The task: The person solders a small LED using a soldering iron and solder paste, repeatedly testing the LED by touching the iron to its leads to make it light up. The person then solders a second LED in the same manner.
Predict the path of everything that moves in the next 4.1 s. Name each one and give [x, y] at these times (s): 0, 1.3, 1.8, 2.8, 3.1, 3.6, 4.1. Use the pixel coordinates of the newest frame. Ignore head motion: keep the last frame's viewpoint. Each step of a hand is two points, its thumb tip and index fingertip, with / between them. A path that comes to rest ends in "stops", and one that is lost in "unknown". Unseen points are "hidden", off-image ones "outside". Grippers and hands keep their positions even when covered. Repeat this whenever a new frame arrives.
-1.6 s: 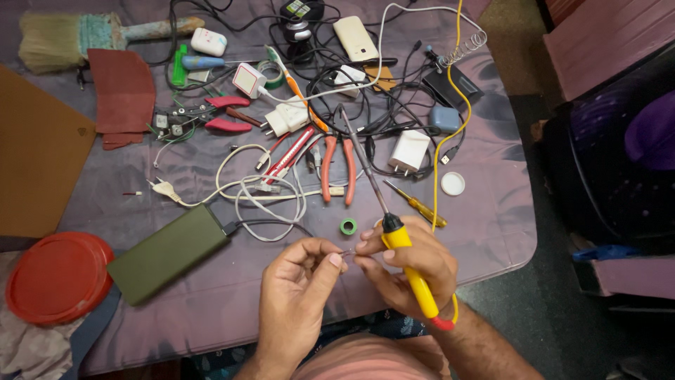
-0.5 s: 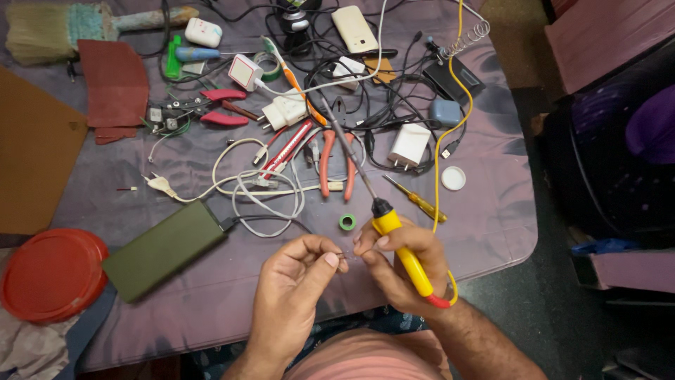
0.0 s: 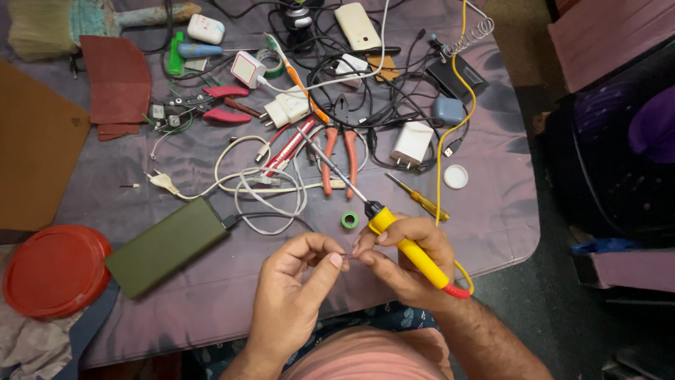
yellow soldering iron: [381, 217] [390, 217] [396, 216] [394, 212] [391, 216] stops
thin black USB cable: [297, 220] [297, 217] [298, 217] [307, 215] stops
small clear LED: [348, 255] [338, 241] [339, 244] stops
left hand: [337, 258]/[342, 258] [335, 245]/[337, 240] [336, 250]/[327, 244] [351, 249]/[343, 239] stops
right hand: [365, 256]/[386, 236] [361, 256]/[394, 232] [358, 253]/[400, 230] [363, 246]/[401, 221] [364, 250]/[399, 224] stops

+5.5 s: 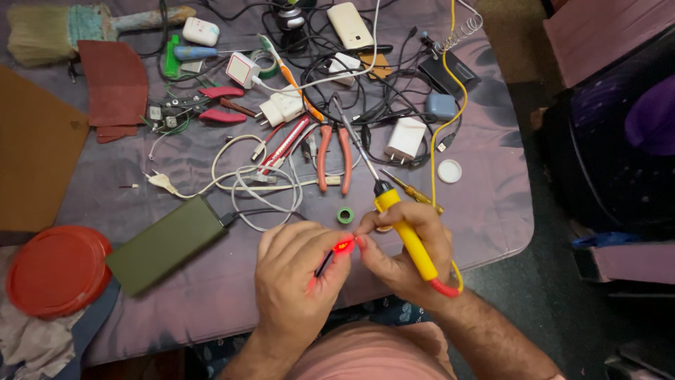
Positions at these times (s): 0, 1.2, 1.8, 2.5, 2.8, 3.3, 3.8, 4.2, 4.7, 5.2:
yellow soldering iron: [387, 198] [383, 209] [408, 219] [421, 214] [421, 213] [411, 219] [411, 210] [411, 204] [417, 203] [399, 202]
small clear LED: [344, 245] [358, 235] [366, 235] [369, 241] [371, 242] [370, 243] [371, 247] [372, 240] [373, 240] [369, 236]
left hand: [347, 250]/[342, 236] [353, 245]/[347, 232] [359, 245]/[362, 237] [364, 249]/[367, 245] [364, 249]/[368, 247] [364, 249]/[366, 241] [370, 259]/[368, 238] [365, 249]/[363, 237] [363, 249]/[359, 236] [359, 248]/[356, 234]
right hand: [360, 238]/[389, 216] [366, 236]/[374, 231] [369, 236]/[408, 241] [381, 242]/[416, 235] [375, 246]/[415, 234] [374, 250]/[407, 239] [378, 247]/[415, 230] [379, 244]/[415, 224] [381, 248]/[420, 224] [378, 237]/[402, 220]

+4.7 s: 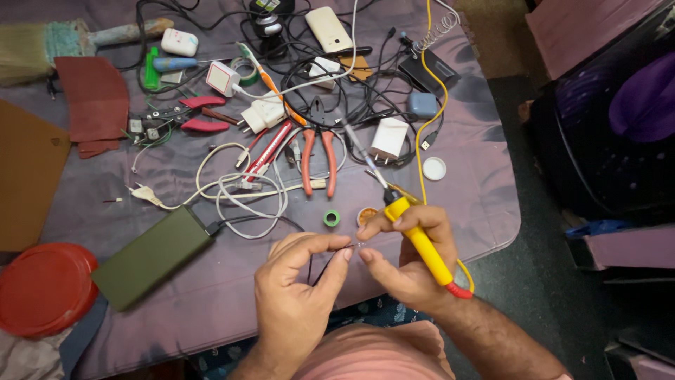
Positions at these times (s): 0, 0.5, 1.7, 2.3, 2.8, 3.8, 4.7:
yellow soldering iron: [397, 206] [380, 206] [376, 204] [386, 209] [387, 208] [380, 206] [455, 264]
thin black USB cable: [284, 220] [283, 220] [281, 220] [283, 219] [283, 220] [282, 224] [259, 226]
small clear LED: [355, 245] [352, 241] [349, 243] [337, 243] [353, 245] [349, 250] [297, 226]
left hand: [345, 254]/[341, 241] [342, 254]/[338, 239] [341, 249]/[334, 238] [338, 253]/[332, 230] [343, 253]/[339, 242] [339, 261]/[333, 249] [293, 235]/[281, 225]
right hand: [364, 253]/[400, 226] [362, 241]/[384, 224] [361, 245]/[383, 214] [361, 250]/[393, 226] [362, 249]/[391, 223] [359, 251]/[383, 219] [471, 288]/[468, 254]

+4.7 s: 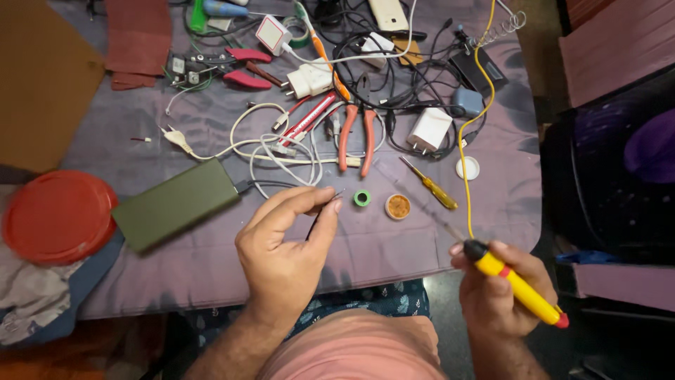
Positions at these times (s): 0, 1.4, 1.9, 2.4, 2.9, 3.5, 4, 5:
yellow soldering iron: [483, 258] [451, 277] [444, 281] [438, 286] [436, 285] [440, 282] [435, 284] [449, 279]
thin black USB cable: [299, 189] [303, 189] [314, 225] stops
right hand: [499, 282]/[496, 250] [454, 294]/[459, 269] [437, 299]/[446, 279] [430, 295]/[435, 289] [419, 310]/[430, 290] [428, 292]/[436, 284] [427, 291]/[432, 287] [441, 288]/[449, 277]

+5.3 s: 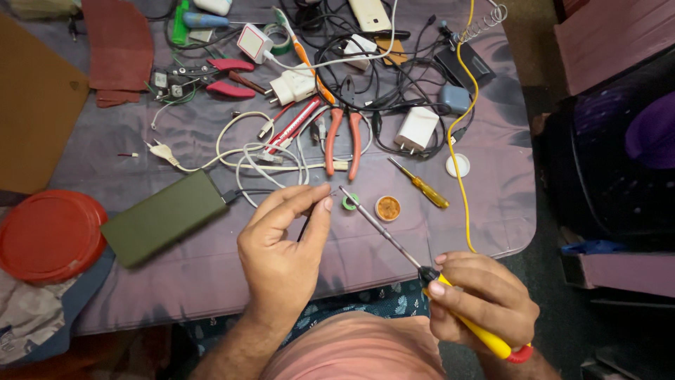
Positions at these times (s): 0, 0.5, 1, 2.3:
yellow soldering iron: [435, 280] [448, 262] [418, 201] [635, 19]
thin black USB cable: [303, 229] [308, 234] [301, 196] [296, 187]
small clear LED: [333, 192] [340, 199] [365, 217] [343, 204]
left hand: [326, 203]/[322, 184] [333, 208]/[331, 190] [356, 225]/[356, 210] [335, 213]/[335, 198]
right hand: [428, 292]/[433, 281] [447, 273]/[457, 253] [399, 224]/[421, 206] [650, 13]/[647, 2]

